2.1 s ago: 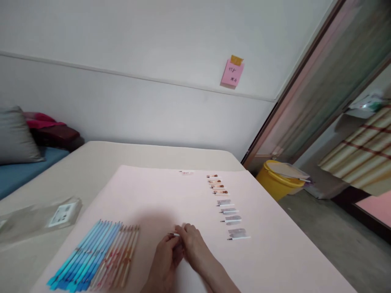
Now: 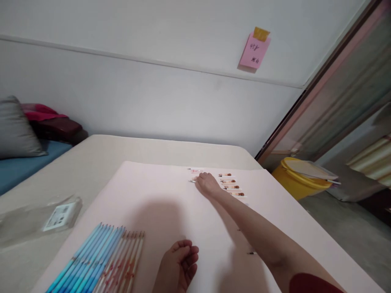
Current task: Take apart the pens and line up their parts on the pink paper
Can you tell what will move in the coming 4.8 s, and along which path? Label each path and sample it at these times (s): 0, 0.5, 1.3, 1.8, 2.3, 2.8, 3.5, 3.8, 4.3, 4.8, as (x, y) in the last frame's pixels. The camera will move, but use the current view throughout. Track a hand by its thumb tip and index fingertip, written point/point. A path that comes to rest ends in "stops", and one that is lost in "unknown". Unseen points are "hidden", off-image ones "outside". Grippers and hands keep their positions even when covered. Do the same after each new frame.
pink patterned pen: (137, 264) (137, 264) (137, 264) (137, 264) (137, 264) (137, 264) (185, 264) (197, 272) (191, 275) (194, 271)
left hand: (191, 247)/(188, 242) (190, 247)/(187, 242) (190, 246)/(187, 241) (185, 250)/(183, 245) (150, 261)/(149, 257) (147, 250)/(141, 259) (184, 257)/(180, 239) (187, 251)/(188, 242) (184, 247)/(182, 250) (187, 252)/(184, 244)
right hand: (200, 181)/(199, 182) (200, 177)/(200, 179) (201, 177)/(200, 174) (198, 259)/(195, 255) (199, 278)/(197, 270) (203, 279)/(203, 273) (199, 270)/(189, 261) (199, 270)/(192, 278) (191, 273)/(192, 292) (195, 272)/(193, 289)

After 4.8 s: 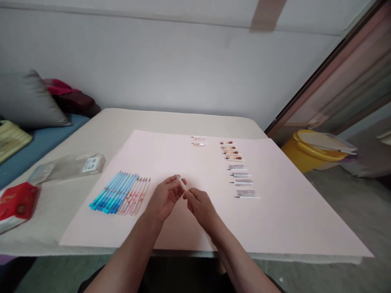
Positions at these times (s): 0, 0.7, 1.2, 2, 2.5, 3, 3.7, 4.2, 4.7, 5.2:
left hand: (181, 180)/(180, 178) (180, 181)/(178, 177) (180, 181)/(178, 177) (180, 183)/(178, 178) (181, 182)/(178, 179) (181, 183)/(178, 179) (181, 183)/(178, 179) (179, 183)/(177, 181) (168, 179)/(167, 179) (173, 182)/(172, 181)
right hand: (186, 193)/(185, 202) (187, 195)/(184, 202) (187, 195)/(185, 204) (188, 195)/(185, 204) (188, 195)/(186, 203) (188, 195)/(186, 204) (186, 196)/(188, 207) (188, 194)/(184, 195) (191, 197)/(184, 194) (196, 193)/(188, 190)

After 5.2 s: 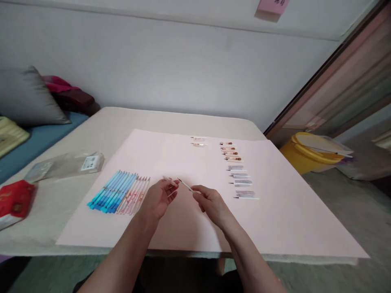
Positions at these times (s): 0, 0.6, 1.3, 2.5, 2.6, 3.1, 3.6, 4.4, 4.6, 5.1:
pink patterned pen: (189, 188) (190, 192) (188, 192) (189, 195) (188, 195) (187, 194) (186, 194) (184, 192) (183, 188) (193, 157)
left hand: (173, 182)/(172, 181) (190, 192)/(188, 189) (189, 190)/(188, 190) (195, 196)/(192, 196) (195, 195)/(192, 197) (193, 195)/(191, 194) (191, 194)/(190, 194) (192, 193)/(190, 192) (190, 191)/(188, 189) (181, 183)/(178, 181)
right hand: (196, 193)/(188, 190) (195, 194)/(188, 192) (192, 193)/(187, 193) (195, 195)/(191, 197) (194, 196)/(189, 196) (194, 198)/(187, 189) (193, 199)/(186, 188) (191, 195)/(184, 186) (190, 192)/(184, 183) (199, 162)/(194, 158)

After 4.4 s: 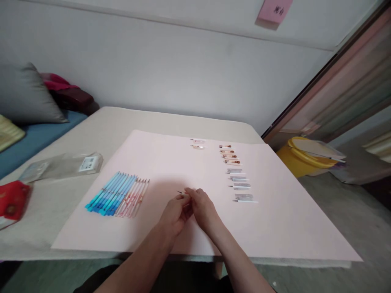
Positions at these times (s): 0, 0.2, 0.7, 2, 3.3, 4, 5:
pink patterned pen: (185, 195) (184, 192) (194, 161) (194, 152) (200, 153) stops
pink patterned pen: (142, 199) (142, 199) (142, 199) (142, 199) (142, 199) hidden (171, 186)
left hand: (192, 196)/(190, 195) (190, 194)/(189, 192) (182, 186)/(178, 184) (183, 184)/(180, 182) (175, 183)/(174, 181) (157, 183)/(158, 186) (174, 186)/(172, 174)
right hand: (192, 198)/(184, 189) (190, 195)/(184, 186) (199, 165)/(194, 160) (198, 153)/(197, 151) (190, 192)/(186, 187) (191, 208)/(190, 206) (185, 197)/(181, 193)

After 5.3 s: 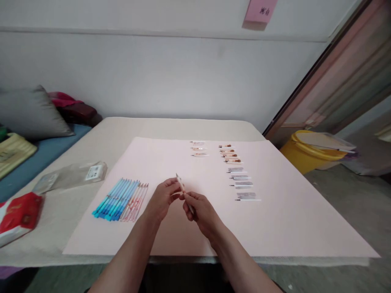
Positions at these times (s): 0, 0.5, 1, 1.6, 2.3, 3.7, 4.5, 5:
left hand: (181, 185)/(182, 181) (177, 182)/(176, 186) (176, 181)/(176, 182) (177, 184)/(175, 179) (177, 183)/(175, 181) (177, 184)/(175, 181) (174, 184)/(172, 180) (162, 179)/(161, 179)
right hand: (185, 194)/(182, 199) (183, 198)/(184, 208) (184, 199)/(182, 207) (186, 200)/(185, 207) (186, 201)/(184, 208) (186, 201)/(184, 208) (186, 200)/(180, 200) (192, 197)/(185, 194)

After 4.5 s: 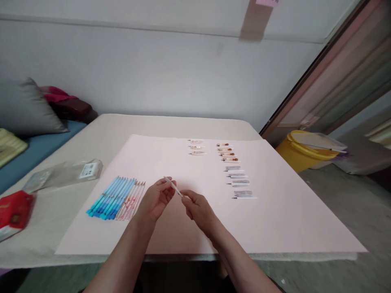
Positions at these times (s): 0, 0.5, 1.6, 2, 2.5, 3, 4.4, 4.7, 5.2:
pink patterned pen: (178, 191) (185, 189) (181, 192) (185, 195) (187, 195) (187, 195) (195, 162) stops
left hand: (171, 183)/(169, 178) (159, 177)/(158, 177) (176, 185)/(174, 187) (183, 190)/(181, 190) (192, 195)/(192, 196) (192, 196)/(190, 196) (177, 182)/(175, 181) (179, 182)/(178, 181) (179, 182)/(178, 181)
right hand: (183, 198)/(177, 199) (190, 195)/(182, 192) (190, 199)/(183, 198) (198, 191)/(194, 195) (192, 196)/(188, 200) (193, 199)/(186, 199) (199, 164)/(196, 163) (201, 161)/(197, 159) (198, 161)/(195, 158)

